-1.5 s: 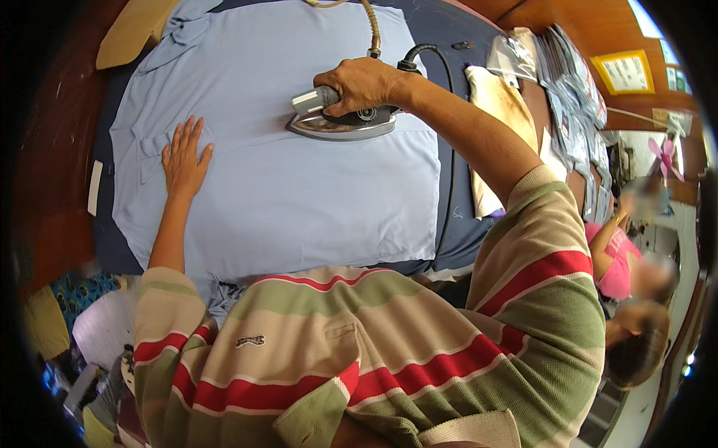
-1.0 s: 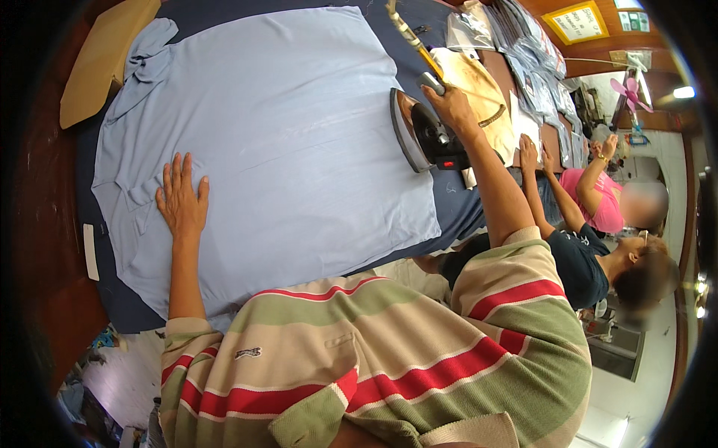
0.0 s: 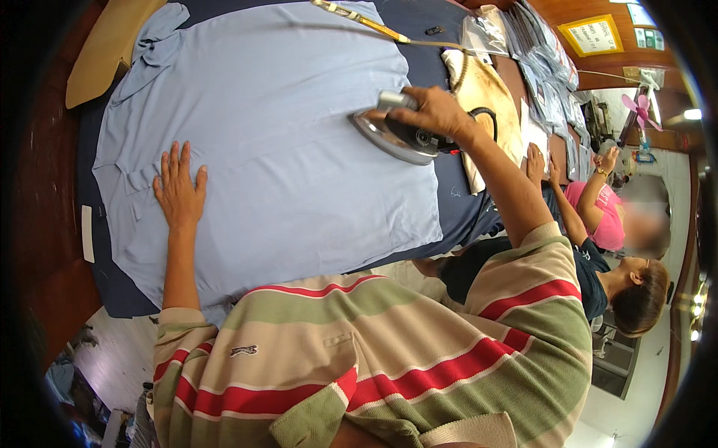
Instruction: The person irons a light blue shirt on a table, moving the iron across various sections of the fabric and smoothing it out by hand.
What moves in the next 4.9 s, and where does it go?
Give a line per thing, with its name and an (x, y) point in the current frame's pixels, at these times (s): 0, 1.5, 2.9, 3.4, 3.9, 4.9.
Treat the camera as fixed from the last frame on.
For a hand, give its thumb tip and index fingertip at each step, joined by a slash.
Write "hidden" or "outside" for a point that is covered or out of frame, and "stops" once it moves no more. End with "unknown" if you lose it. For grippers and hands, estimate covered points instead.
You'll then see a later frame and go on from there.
steam iron: (399, 132) (338, 143) (449, 216) (447, 164) (492, 124) (498, 103)
light blue shirt: (275, 151) (275, 151) (275, 151) (275, 151) (272, 178) (276, 172)
left hand: (199, 169)/(186, 143) (196, 165)/(182, 140) (348, 284)/(363, 266) (414, 250)/(421, 227) (451, 208)/(453, 199) (103, 126)/(99, 116)
right hand: (394, 112)/(404, 98) (305, 132)/(316, 110) (447, 184)/(459, 175) (443, 117)/(453, 112) (489, 83)/(492, 76) (391, 24)/(397, 22)

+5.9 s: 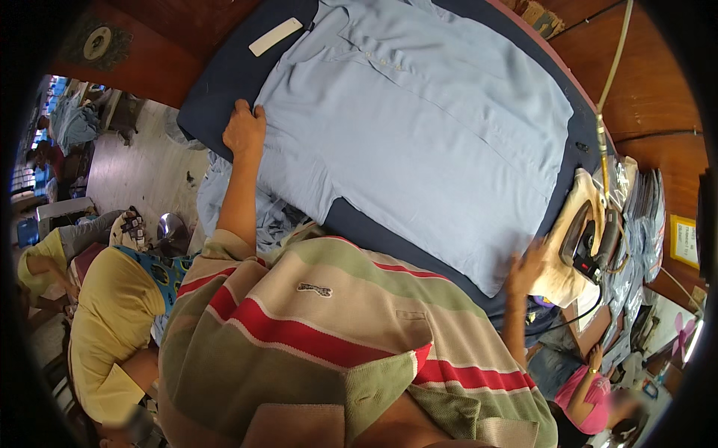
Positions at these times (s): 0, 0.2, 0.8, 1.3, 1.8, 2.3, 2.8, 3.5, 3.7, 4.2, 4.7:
light blue shirt: (415, 140) (413, 133) (415, 129) (406, 130) (406, 123) (413, 115) (400, 110) (405, 121) (409, 126) stops
left hand: (261, 103)/(245, 102) (266, 83)/(255, 77) (327, 55)/(324, 50) (336, 44)/(330, 44) (337, 44)/(338, 33) (332, 3)/outside (318, 6)/(330, 0) (334, 45)/(340, 29) (337, 47)/(336, 34) (332, 46)/(338, 39) (337, 43)/(343, 34)
right hand: (518, 249)/(539, 236) (595, 216)/(609, 210) (385, 82)/(386, 77) (382, 94)/(379, 86) (456, 96)/(458, 84) (447, 15)/(446, 11) (443, 3)/outside (541, 169)/(555, 157) (537, 169)/(552, 156) (533, 172)/(549, 159) (532, 170)/(547, 157)

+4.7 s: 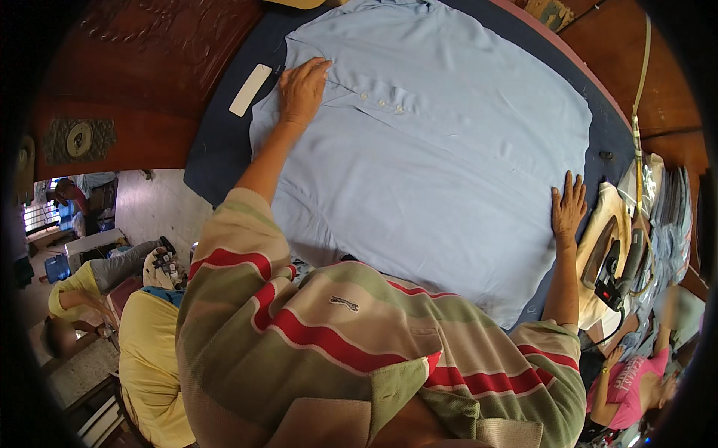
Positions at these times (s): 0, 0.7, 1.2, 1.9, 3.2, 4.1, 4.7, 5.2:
steam iron: (609, 263) (609, 263) (612, 265) (465, 161) (455, 165) (418, 150) (377, 146) (351, 144)
light blue shirt: (421, 157) (427, 164) (427, 164) (427, 164) (413, 173) (395, 168) (374, 186) (368, 200)
left hand: (328, 77)/(333, 65) (339, 109)/(340, 74) (328, 101)/(333, 75) (349, 96)/(352, 71) (379, 114)/(383, 111) (331, 86)/(325, 80) (326, 80)/(319, 79) (329, 79)/(321, 78)
right hand: (554, 189)/(570, 172) (549, 203)/(564, 183) (627, 240)/(638, 240) (484, 129)/(490, 107) (466, 140)/(481, 122) (434, 125)/(444, 107) (382, 120)/(408, 108) (349, 111)/(381, 98)

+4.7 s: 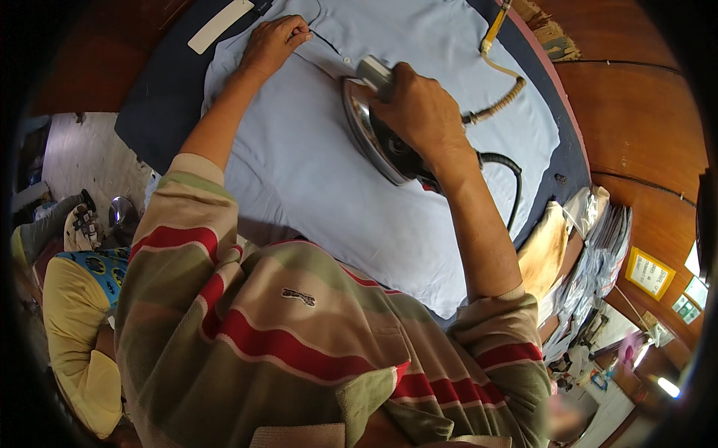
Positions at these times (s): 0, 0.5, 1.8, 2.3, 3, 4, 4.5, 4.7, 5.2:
steam iron: (384, 129) (361, 119) (459, 70) (325, 28) (322, 35) (337, 29) (320, 37) (320, 40) (319, 44)
light blue shirt: (337, 162) (339, 178) (351, 135) stops
left hand: (311, 33)/(303, 30) (316, 33)/(307, 29) (299, 43)/(292, 34) (400, 113)/(400, 111) (419, 137)/(420, 120) (273, 63)/(272, 44) (347, 126)/(353, 116) (398, 128)/(401, 126) (405, 149)/(409, 144)
right hand: (376, 95)/(405, 91) (340, 75)/(378, 70) (465, 49)/(470, 23) (324, 16)/outside (315, 35)/(318, 13) (339, 28)/(339, 5) (320, 40)/(317, 18) (312, 39)/(313, 17) (315, 49)/(306, 21)

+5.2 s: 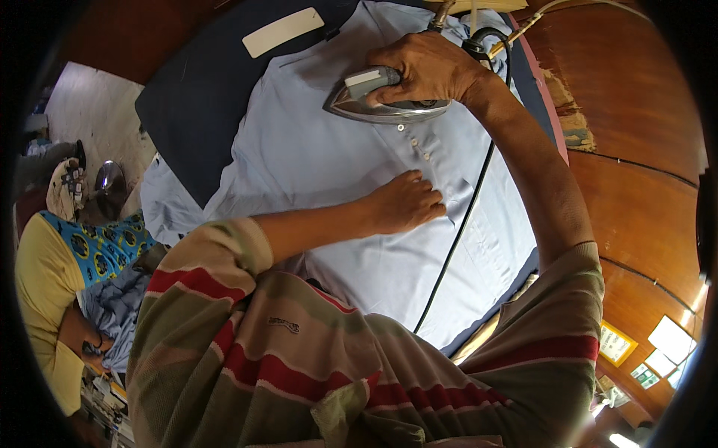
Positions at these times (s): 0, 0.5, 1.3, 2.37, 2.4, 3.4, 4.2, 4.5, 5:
steam iron: (384, 97) (470, 114) (403, 210) (409, 216) (409, 214) (465, 247) (467, 236) (465, 233) (461, 160)
left hand: (425, 212)/(429, 209) (290, 127)/(293, 110) (365, 84)/(384, 70) (375, 78)/(392, 57) (382, 83)/(401, 60) (384, 100)/(407, 80) (370, 92)/(396, 71) (369, 93)/(393, 70) (372, 76)/(392, 56)
right hand: (377, 99)/(374, 65) (474, 78)/(492, 68) (415, 160)/(438, 176) (428, 188)/(445, 200) (429, 186)/(446, 198) (485, 223)/(494, 227) (473, 234)/(485, 223) (474, 231)/(486, 226) (463, 133)/(476, 128)

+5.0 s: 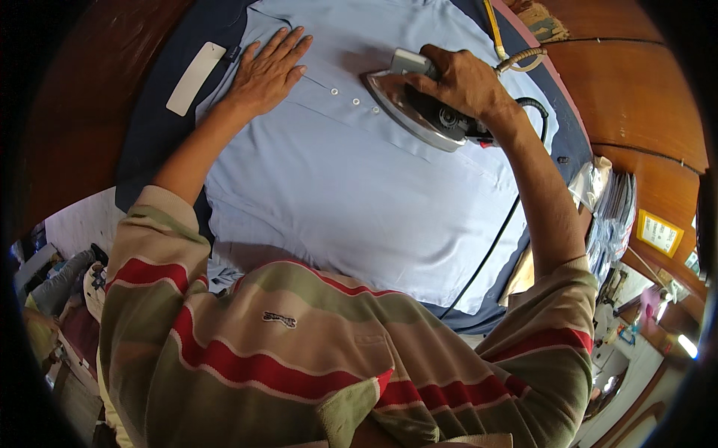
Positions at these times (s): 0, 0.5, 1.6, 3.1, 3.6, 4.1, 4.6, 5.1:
steam iron: (421, 105) (357, 64) (325, 58) (281, 90) (364, 58) (459, 162) (464, 181) (476, 236)
left hand: (299, 66)/(308, 37) (250, 52)/(248, 21) (236, 117)/(227, 106) (405, 152)/(409, 144) (334, 135)/(337, 122) (316, 72)/(320, 41) (303, 67)/(321, 37) (303, 69)/(307, 36)
right hand: (408, 79)/(423, 65) (333, 35)/(345, 11) (309, 42)/(307, 21) (276, 91)/(252, 70) (354, 27)/outside (455, 126)/(472, 123) (464, 151)/(478, 148) (486, 218)/(493, 204)

